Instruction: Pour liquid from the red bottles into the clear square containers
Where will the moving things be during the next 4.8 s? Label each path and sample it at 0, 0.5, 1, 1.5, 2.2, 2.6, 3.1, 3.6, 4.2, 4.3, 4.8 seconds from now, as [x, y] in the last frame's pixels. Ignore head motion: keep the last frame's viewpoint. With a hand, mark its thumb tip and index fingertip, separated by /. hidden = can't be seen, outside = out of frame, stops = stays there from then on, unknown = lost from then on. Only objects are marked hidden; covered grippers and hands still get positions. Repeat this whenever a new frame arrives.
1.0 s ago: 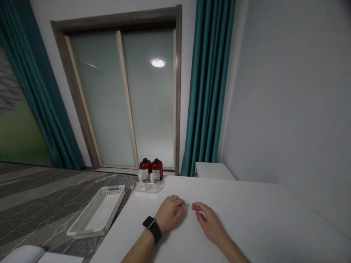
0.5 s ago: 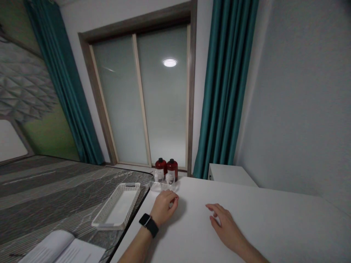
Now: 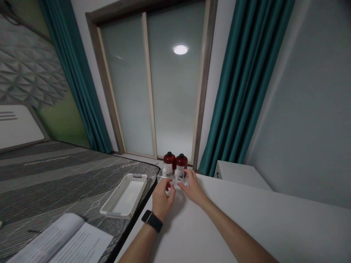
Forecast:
red bottle with white label: [182, 164] [182, 164] [182, 164] [182, 164] [186, 172] [211, 192] [248, 231] [250, 232] [241, 237] [239, 238] [239, 242]
clear square container: [179, 182] [186, 194] [198, 216] [190, 211] [189, 212] [193, 214] [207, 215] [214, 202] [222, 202] stops
black bottle cap: [182, 156] [182, 156] [182, 156] [182, 156] [187, 160] [213, 178] [253, 212] [255, 215] [246, 219] [242, 219] [243, 223]
white pump dispenser head: [179, 173] [185, 185] [198, 205] [189, 202] [188, 202] [192, 204] [206, 205] [213, 192] [218, 193] stops
left hand: [171, 185]/[172, 183] [181, 194]/[176, 177] [192, 222]/[193, 200] [183, 224]/[182, 204] [182, 224]/[182, 204] [185, 222]/[185, 205] [199, 222]/[200, 206] [204, 206]/[201, 184] [227, 229]/[230, 211] [235, 237]/[234, 212] [240, 232]/[242, 214]
right hand: [180, 183]/[182, 172] [188, 198]/[188, 187] [215, 214]/[202, 204] [186, 164]/[187, 155] [184, 169]/[186, 162] [209, 188]/[209, 178] [249, 229]/[243, 208] [251, 230]/[246, 208] [257, 233]/[238, 212] [252, 231]/[236, 209] [250, 240]/[231, 211]

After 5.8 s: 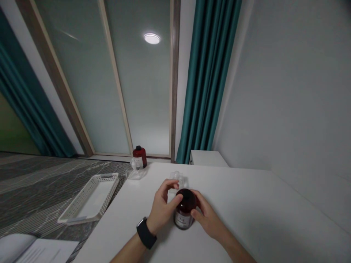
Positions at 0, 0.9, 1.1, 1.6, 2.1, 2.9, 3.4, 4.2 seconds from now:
black bottle cap: [186, 194] [186, 193] [185, 193] [184, 192] [185, 193] [186, 193] [184, 193] [201, 183]
left hand: [182, 193]/[178, 182] [181, 195]/[181, 196] stops
right hand: [192, 210]/[185, 191] [200, 193]/[195, 189] [197, 189]/[194, 185] [187, 195]/[184, 195] [189, 194]/[186, 190] [192, 195]/[186, 189] [187, 198]/[187, 192] [201, 185]/[205, 183]

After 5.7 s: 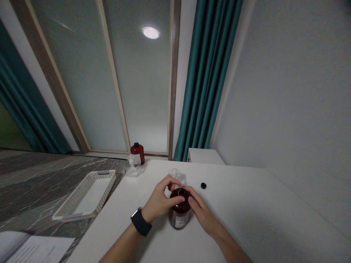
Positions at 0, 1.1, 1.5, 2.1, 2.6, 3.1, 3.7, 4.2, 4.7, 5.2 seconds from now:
red bottle with white label: [179, 210] [186, 203] [191, 195] [190, 178] stops
clear square container: [177, 178] [177, 178] [177, 178] [177, 178] [177, 178] [174, 181] [171, 191] [178, 205] [187, 201] [187, 199]
white pump dispenser head: [175, 172] [175, 172] [175, 172] [175, 172] [175, 172] [175, 172] [171, 178] [172, 190] [173, 192] [174, 193]
left hand: [183, 198]/[180, 187] [168, 181]/[169, 181] [169, 182]/[171, 182] [169, 183]/[170, 177] [170, 184]/[169, 175] [174, 184]/[173, 168] [171, 191]/[171, 179] [172, 196]/[178, 183] [177, 196]/[179, 190] [178, 197]/[180, 191]
right hand: [188, 196]/[179, 189] [186, 204]/[186, 184] [193, 191]/[193, 177] [192, 173]/[193, 164] [203, 173]/[204, 166] [202, 180]/[198, 177] [181, 198]/[180, 180] [185, 210]/[177, 188] [191, 195]/[183, 184] [192, 197]/[185, 181]

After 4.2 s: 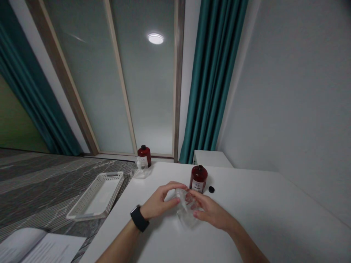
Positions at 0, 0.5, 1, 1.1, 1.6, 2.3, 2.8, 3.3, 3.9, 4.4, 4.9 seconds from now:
clear square container: [188, 210] [196, 205] [196, 203] [196, 203] [199, 199] [197, 201] [200, 200] [198, 200] [199, 200] [197, 203] [195, 207]
left hand: [181, 200]/[187, 187] [186, 200]/[187, 193] [187, 201]/[188, 194] [187, 200]/[187, 194] [183, 198]/[181, 175] [183, 198]/[186, 182] [177, 188]/[184, 185] [182, 200]/[181, 177] [182, 202]/[186, 186] [184, 196]/[186, 193] [181, 193]/[179, 194]
right hand: [194, 215]/[184, 191] [199, 199]/[191, 188] [200, 201]/[193, 185] [200, 200]/[192, 184] [203, 193]/[197, 179] [201, 196]/[195, 181] [203, 192]/[197, 180] [201, 191]/[195, 181] [201, 192]/[195, 180] [201, 195]/[194, 181] [193, 209]/[191, 183]

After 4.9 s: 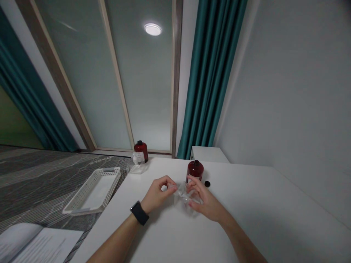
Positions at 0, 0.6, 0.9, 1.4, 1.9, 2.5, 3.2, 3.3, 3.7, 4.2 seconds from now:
white pump dispenser head: [178, 188] [175, 188] [176, 187] [172, 180] [170, 177] [167, 175] [160, 175] [161, 175] [162, 176] [162, 180]
left hand: [177, 187]/[175, 189] [179, 192]/[176, 189] [179, 193]/[180, 183] [172, 179]/[172, 176] [167, 176]/[169, 168] [164, 172]/[165, 165] [159, 178]/[159, 175] [158, 180]/[160, 173] [161, 180]/[160, 173] [154, 183]/[159, 177]
right hand: [188, 202]/[187, 178] [192, 199]/[188, 178] [194, 195]/[190, 177] [192, 196]/[187, 180] [189, 198]/[186, 181] [190, 199]/[185, 182] stops

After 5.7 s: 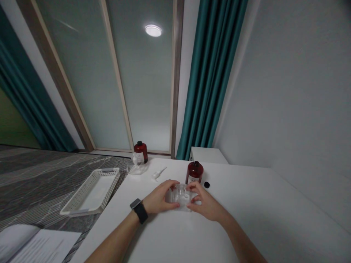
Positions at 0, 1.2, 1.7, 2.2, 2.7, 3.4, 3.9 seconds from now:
red bottle with white label: [195, 175] [194, 175] [193, 178] [200, 192] stops
clear square container: [182, 197] [178, 191] [175, 190] [177, 190] stops
left hand: [178, 206]/[180, 185] [173, 199]/[175, 181] [171, 197]/[174, 179] [171, 197]/[174, 179] [172, 197]/[175, 180] [178, 199]/[176, 180] [179, 199]/[176, 181]
right hand: [188, 205]/[188, 190] [191, 171]/[199, 164] [195, 173]/[195, 165] [208, 183]/[198, 176] [200, 190]/[202, 177] [194, 192]/[202, 177] [194, 192]/[203, 176]

